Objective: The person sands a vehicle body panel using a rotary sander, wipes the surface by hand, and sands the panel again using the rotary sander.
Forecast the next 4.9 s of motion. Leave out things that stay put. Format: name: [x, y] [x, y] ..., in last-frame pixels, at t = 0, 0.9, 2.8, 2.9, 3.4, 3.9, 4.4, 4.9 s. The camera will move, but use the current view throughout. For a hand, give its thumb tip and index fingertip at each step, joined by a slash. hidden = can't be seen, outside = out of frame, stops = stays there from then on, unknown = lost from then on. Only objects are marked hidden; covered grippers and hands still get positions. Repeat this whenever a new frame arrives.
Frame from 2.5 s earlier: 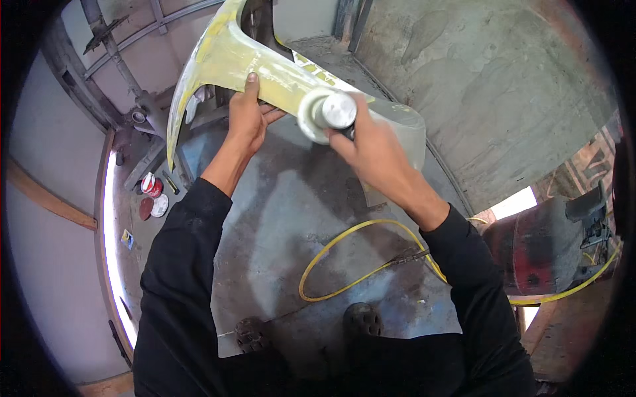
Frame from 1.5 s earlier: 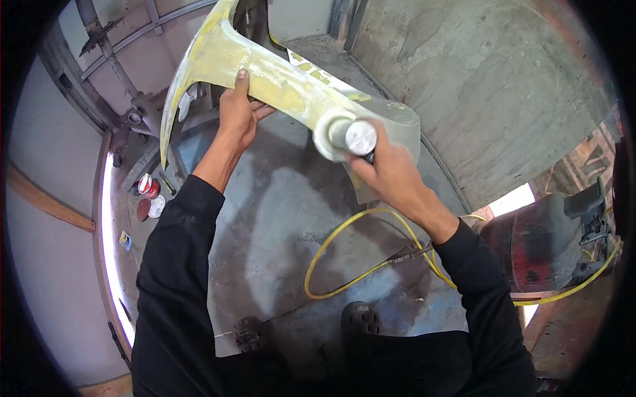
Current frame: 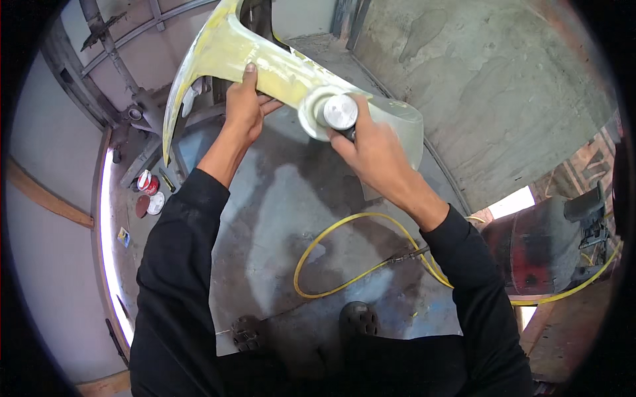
yellow and grey vehicle body panel: [288, 77] [292, 82] [313, 66] [314, 67] [311, 76] [309, 76] [297, 75] [301, 79]
pneumatic rotary sander: [334, 113] [398, 109] [299, 169] [301, 165] [315, 178] [327, 177] stops
left hand: [253, 64]/[266, 72] [239, 60]/[255, 65] [272, 44]/[277, 51] [273, 45]/[278, 52] [274, 57]/[280, 64] [271, 57]/[276, 63] [250, 69]/[266, 73] [266, 70]/[281, 76]
right hand: [333, 138]/[348, 103] [392, 124]/[405, 109] [302, 184]/[308, 161] [303, 178]/[310, 157] [317, 184]/[324, 170] [325, 159]/[322, 123] [278, 153]/[276, 97] [291, 140]/[311, 81]

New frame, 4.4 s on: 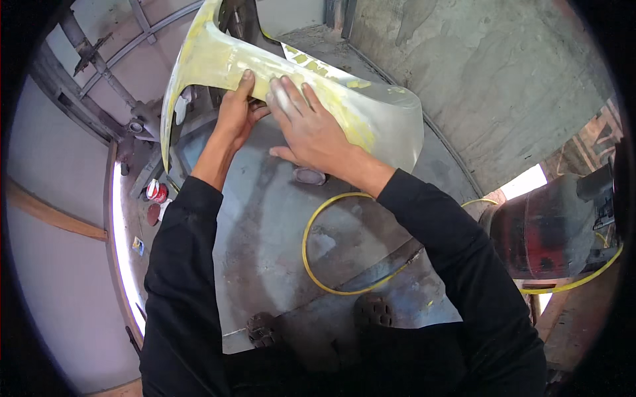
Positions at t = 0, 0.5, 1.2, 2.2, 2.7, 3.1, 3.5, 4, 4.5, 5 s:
yellow and grey vehicle body panel: [296, 75] [300, 80] [275, 74] [306, 97] [309, 95] [308, 95] [309, 94] [312, 92] [320, 89] [337, 81]
left hand: [249, 69]/[265, 73] [264, 71]/[280, 77] [265, 81]/[291, 83] [251, 77]/[279, 85] [254, 76]/[282, 83] [255, 75]/[282, 81] [255, 74]/[281, 80] [257, 71]/[282, 78] [294, 82]/[303, 82] [321, 76]/[322, 71]
right hand: [277, 153]/[274, 97] [290, 140]/[310, 81] [277, 122]/[286, 66] [318, 185]/[313, 150] [342, 167]/[350, 122] [339, 177]/[340, 154] [340, 165]/[352, 116] [339, 173]/[341, 129] [344, 147]/[342, 108] [338, 185]/[334, 163]

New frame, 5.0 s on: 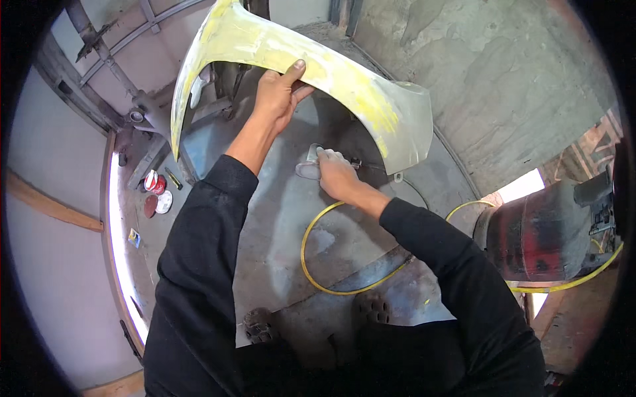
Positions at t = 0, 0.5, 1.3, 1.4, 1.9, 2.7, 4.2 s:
yellow and grey vehicle body panel: [318, 66] [319, 64] [292, 74] [292, 75] [295, 77] [284, 84] [296, 75]
pneumatic rotary sander: [310, 164] [316, 161] [191, 198] [187, 216] [240, 185] [370, 69] [359, 110]
left hand: [301, 61]/[303, 56] [302, 61]/[303, 58] [281, 76]/[289, 81] [284, 81]/[290, 85] [285, 84]/[289, 92] [284, 94]/[293, 96] [280, 72]/[301, 75]
right hand: [323, 173]/[319, 150] [333, 168]/[331, 156] [305, 178]/[304, 150] [302, 182]/[302, 156] [312, 170]/[318, 141] [383, 87]/[369, 87] [357, 128]/[375, 98]

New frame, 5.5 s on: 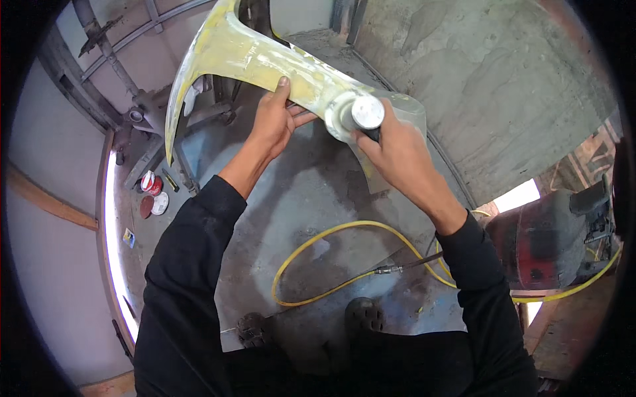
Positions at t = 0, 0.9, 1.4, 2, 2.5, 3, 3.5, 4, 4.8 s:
yellow and grey vehicle body panel: [296, 79] [298, 77] [303, 86] [311, 87] stops
pneumatic rotary sander: [358, 114] [390, 112] [384, 133] [377, 120] [375, 121] [381, 132] [377, 123] [371, 122] [365, 122]
left hand: [287, 77]/[307, 81] [320, 93]/[289, 77] [278, 70]/[282, 70] [285, 71]/[293, 76] [285, 73]/[294, 78] [283, 71]/[290, 76] [284, 73]/[292, 78] [283, 73]/[291, 78] [288, 72]/[296, 76]
right hand: [356, 132]/[374, 103] [383, 126]/[398, 108] [380, 151]/[396, 128] [373, 140]/[389, 116] [374, 141]/[389, 113] [376, 149]/[390, 124] [371, 142]/[388, 117] [368, 140]/[383, 115] [364, 144]/[381, 115]

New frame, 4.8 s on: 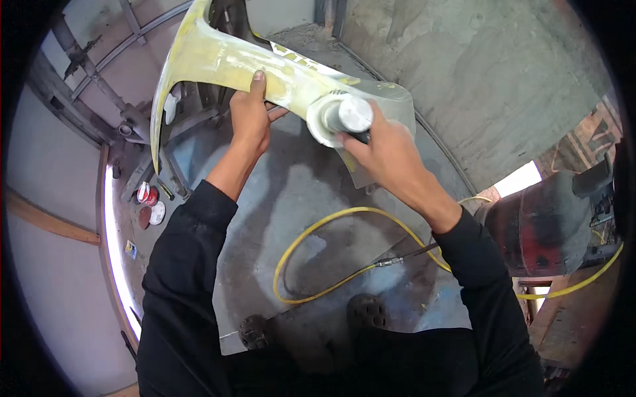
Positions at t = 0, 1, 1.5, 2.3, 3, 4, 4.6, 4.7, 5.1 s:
pneumatic rotary sander: [345, 116] [348, 110] [345, 114] [349, 115] [349, 120] [364, 125] [355, 113] [355, 113] [355, 119]
right hand: [345, 138]/[361, 107] [343, 132]/[361, 102] [342, 135]/[359, 106] [346, 134]/[362, 106] [350, 138]/[355, 103] [352, 141]/[355, 109] [342, 133]/[349, 104] [342, 132]/[348, 104] [343, 139]/[346, 110]

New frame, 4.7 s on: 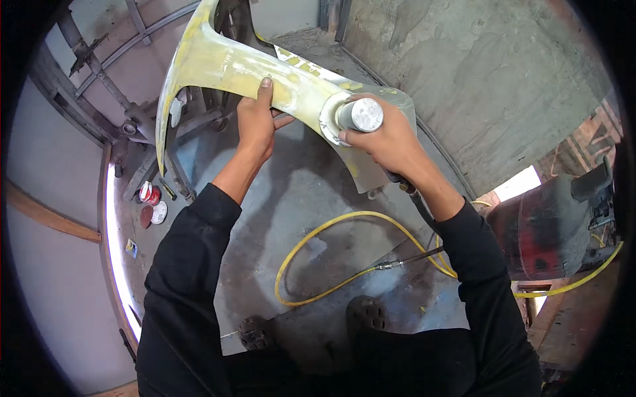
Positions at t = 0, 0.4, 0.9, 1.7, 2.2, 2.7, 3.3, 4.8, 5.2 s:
pneumatic rotary sander: [357, 116] [357, 122] [359, 121] [369, 121] [361, 117] [357, 120] [360, 121] [358, 107] [364, 117]
right hand: [344, 136]/[350, 108] [345, 142]/[348, 113] [352, 141]/[350, 112] [347, 138]/[358, 118] [343, 135]/[355, 115] [338, 138]/[353, 115] [341, 138]/[354, 116] [342, 126]/[354, 108] [346, 134]/[359, 113]

